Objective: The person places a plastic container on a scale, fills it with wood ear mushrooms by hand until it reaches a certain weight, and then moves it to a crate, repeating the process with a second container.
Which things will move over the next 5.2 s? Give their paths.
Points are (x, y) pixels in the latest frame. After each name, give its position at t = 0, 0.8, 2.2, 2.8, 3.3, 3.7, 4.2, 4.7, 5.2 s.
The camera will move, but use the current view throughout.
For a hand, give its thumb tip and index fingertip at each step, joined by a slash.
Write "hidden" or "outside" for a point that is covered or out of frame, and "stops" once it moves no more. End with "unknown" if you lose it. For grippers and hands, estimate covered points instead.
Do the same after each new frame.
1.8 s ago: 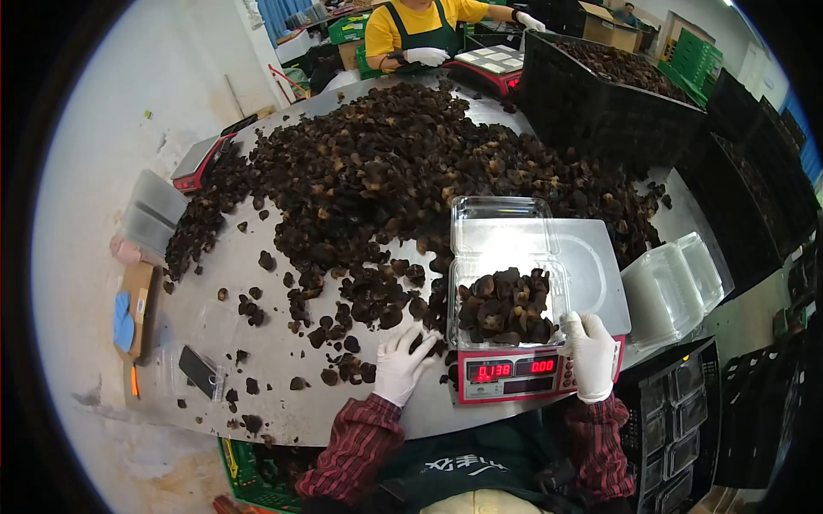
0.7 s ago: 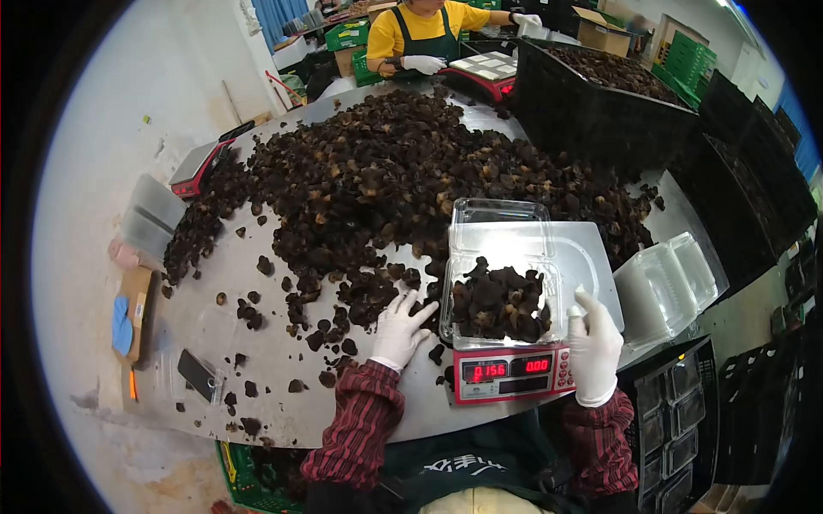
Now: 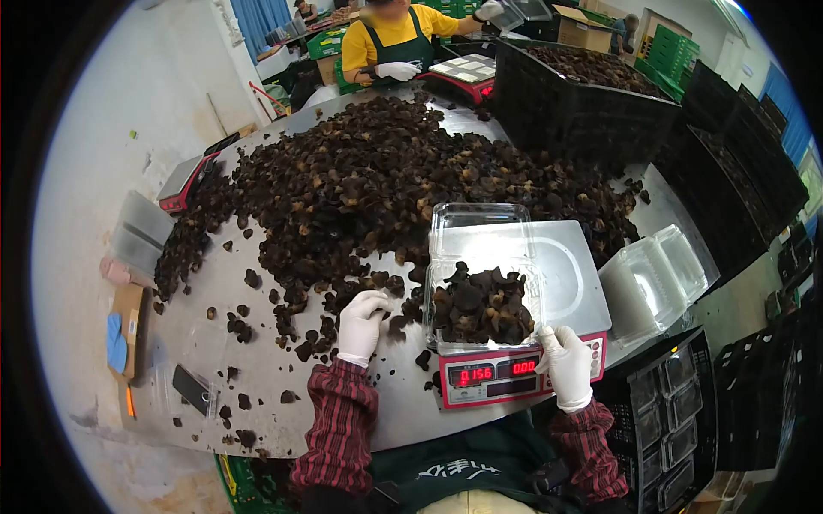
clear plastic clamshell container: (482, 283) (482, 281) (656, 383) (621, 411) hidden hidden hidden hidden hidden
left hand: (382, 311)/(389, 307) (424, 248)/(426, 229) (448, 365)/(450, 359) (408, 366)/(411, 359) (419, 297)/(418, 271) (390, 296)/(391, 281) (391, 251)/(385, 229) (341, 346)/(337, 316) (383, 287)/(387, 263)
right hand: (543, 328)/(540, 340) (541, 329)/(536, 346) (694, 384)/(688, 391) (655, 393)/(643, 397) (649, 280)/(659, 279) (628, 290)/(639, 293) stops

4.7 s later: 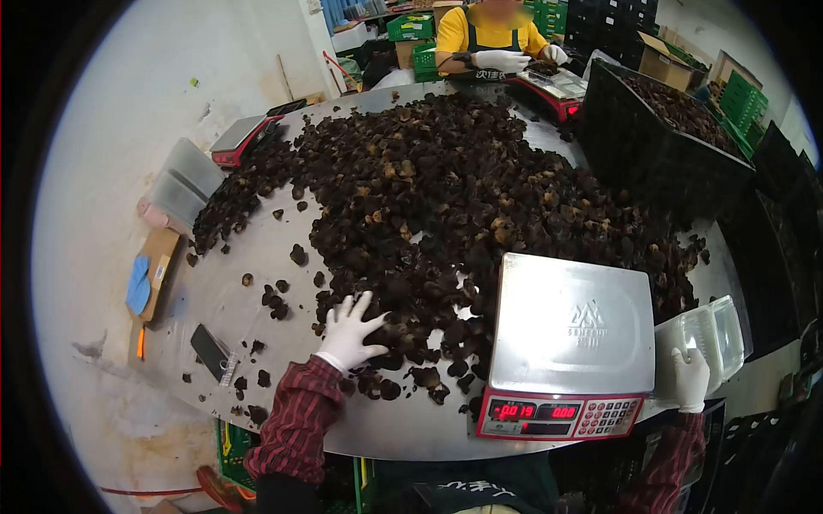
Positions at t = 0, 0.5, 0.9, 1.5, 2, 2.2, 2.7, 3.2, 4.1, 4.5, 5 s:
clear plastic clamshell container: hidden hidden hidden hidden hidden hidden (696, 348) (696, 348) (699, 349) (702, 346) (650, 329)
brownish wood ear mushroom piece: hidden hidden hidden hidden (397, 256) (387, 265) (296, 380) hidden hidden hidden hidden
left hand: (384, 350)/(386, 318) (443, 301)/(454, 277) (394, 310)/(398, 296) (423, 252)/(433, 243) (390, 262)/(392, 254) (372, 270)/(367, 264) (281, 378)/(282, 372) (319, 383)/(312, 357) (462, 318)/(467, 294) (460, 335)/(453, 310) (377, 330)/(377, 310)
right hand: (676, 353)/(684, 360) (676, 351)/(685, 358) (675, 352)/(684, 359) (675, 353)/(684, 360) (676, 354)/(684, 360) (676, 355)/(684, 361) (678, 352)/(685, 356) (683, 361)/(689, 364) (683, 366)/(690, 376) (688, 364)/(692, 377) (619, 394)/(619, 382)

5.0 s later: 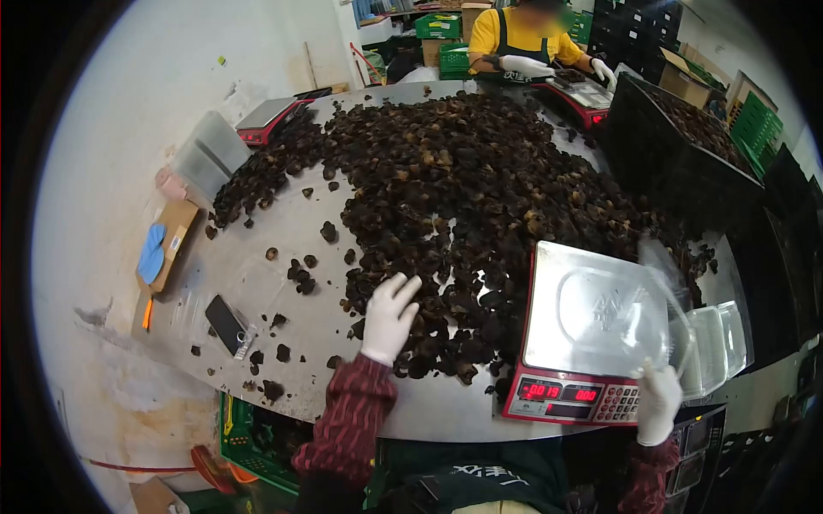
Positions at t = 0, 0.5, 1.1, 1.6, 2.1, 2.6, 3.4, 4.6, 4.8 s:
clear plastic clamshell container: (669, 315) (616, 315) (614, 314) (595, 306) (574, 304) stops
handful of wood ear mushrooms: hidden (422, 343) (411, 332) (495, 298) (573, 326) stops
left hand: (415, 305)/(417, 285) (432, 351)/(425, 328) (411, 325)/(408, 315) (492, 300)/(493, 287) (509, 324)/(511, 294) (434, 339)/(433, 325) (444, 311)/(439, 295) (323, 432)/(324, 413) (336, 372)/(335, 349)
right hand: (641, 375)/(642, 361) (660, 373)/(667, 368) (645, 366)/(635, 374) (633, 357)/(623, 367) (628, 347)/(619, 354) (636, 349)/(627, 355) (548, 329)/(567, 323) (648, 348)/(637, 345) (659, 350)/(647, 346)

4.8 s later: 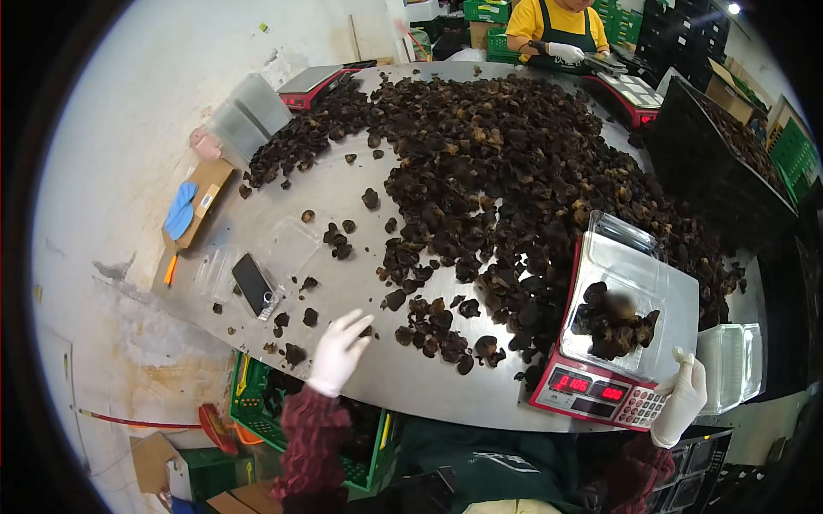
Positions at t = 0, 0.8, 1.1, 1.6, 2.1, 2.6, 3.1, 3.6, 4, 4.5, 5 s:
dark wood ear mushroom clump: hidden hidden hidden hidden hidden hidden hidden hidden (600, 325) (512, 416) (530, 412)
left hand: (366, 341)/(369, 317) (450, 290)/(453, 278) (489, 363)/(501, 346) (635, 353)/(639, 331) (510, 295)/(525, 277) (604, 329)/(621, 307) (604, 348)/(620, 337) (616, 329)/(629, 314) (600, 314)/(607, 305) (522, 397)/(534, 392) (519, 379)/(548, 393)
right hand: (691, 357)/(679, 351) (682, 361)/(672, 360) (679, 367)/(672, 366) (658, 339)/(671, 331) (674, 345)/(685, 337) (672, 346)/(678, 337) (650, 333)/(658, 327) (633, 339)/(646, 328) (681, 336)/(684, 332) (638, 307)/(644, 304) (575, 399)/(575, 380)

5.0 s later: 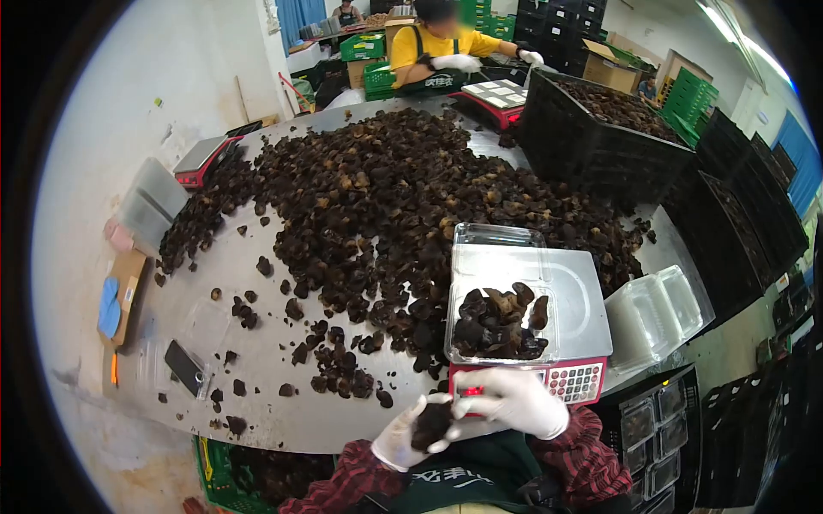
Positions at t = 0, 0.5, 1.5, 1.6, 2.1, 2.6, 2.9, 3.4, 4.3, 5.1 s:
left hand: (414, 396)/(448, 401) (267, 470)/(262, 464) (298, 357)/(296, 347) (299, 351)/(297, 342) (332, 299)/(331, 292) (530, 331)/(535, 301) (324, 299)/(324, 286) (451, 304)/(463, 292) (335, 344)/(337, 333) (350, 347)/(357, 332)
right hand: (466, 401)/(464, 384) (592, 330)/(586, 331) (589, 338)/(582, 341) (595, 338)/(588, 340) (571, 342)/(570, 340) (557, 339)/(554, 336) (566, 336)/(563, 338) (567, 340)/(564, 340) (586, 343)/(577, 344) (582, 349)/(576, 352)

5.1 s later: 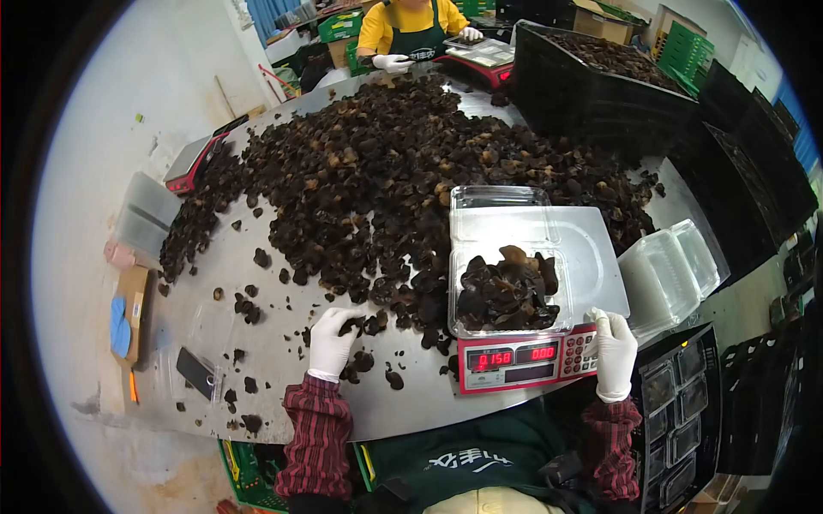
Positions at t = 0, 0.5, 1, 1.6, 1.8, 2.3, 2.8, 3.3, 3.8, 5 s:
clear plastic clamshell container: (505, 267) (505, 267) (502, 286) (494, 286) (553, 316) (674, 432) hidden hidden hidden hidden
left hand: (352, 331)/(358, 314) (503, 268)/(504, 239) (460, 287)/(457, 252) (454, 324)/(435, 282) (505, 352)/(502, 327) (499, 377)/(502, 361) (425, 380)/(428, 371) (322, 330)/(313, 321) (250, 436)/(241, 433) (288, 262)/(273, 242)
right hand: (598, 314)/(591, 318) (575, 313)/(570, 319) (599, 301)/(566, 331) (560, 327)/(558, 338) (618, 354)/(615, 365) (675, 434)/(669, 438) (697, 306)/(694, 306) (659, 269)/(665, 275) (653, 286)/(662, 261) (662, 274)/(663, 278)

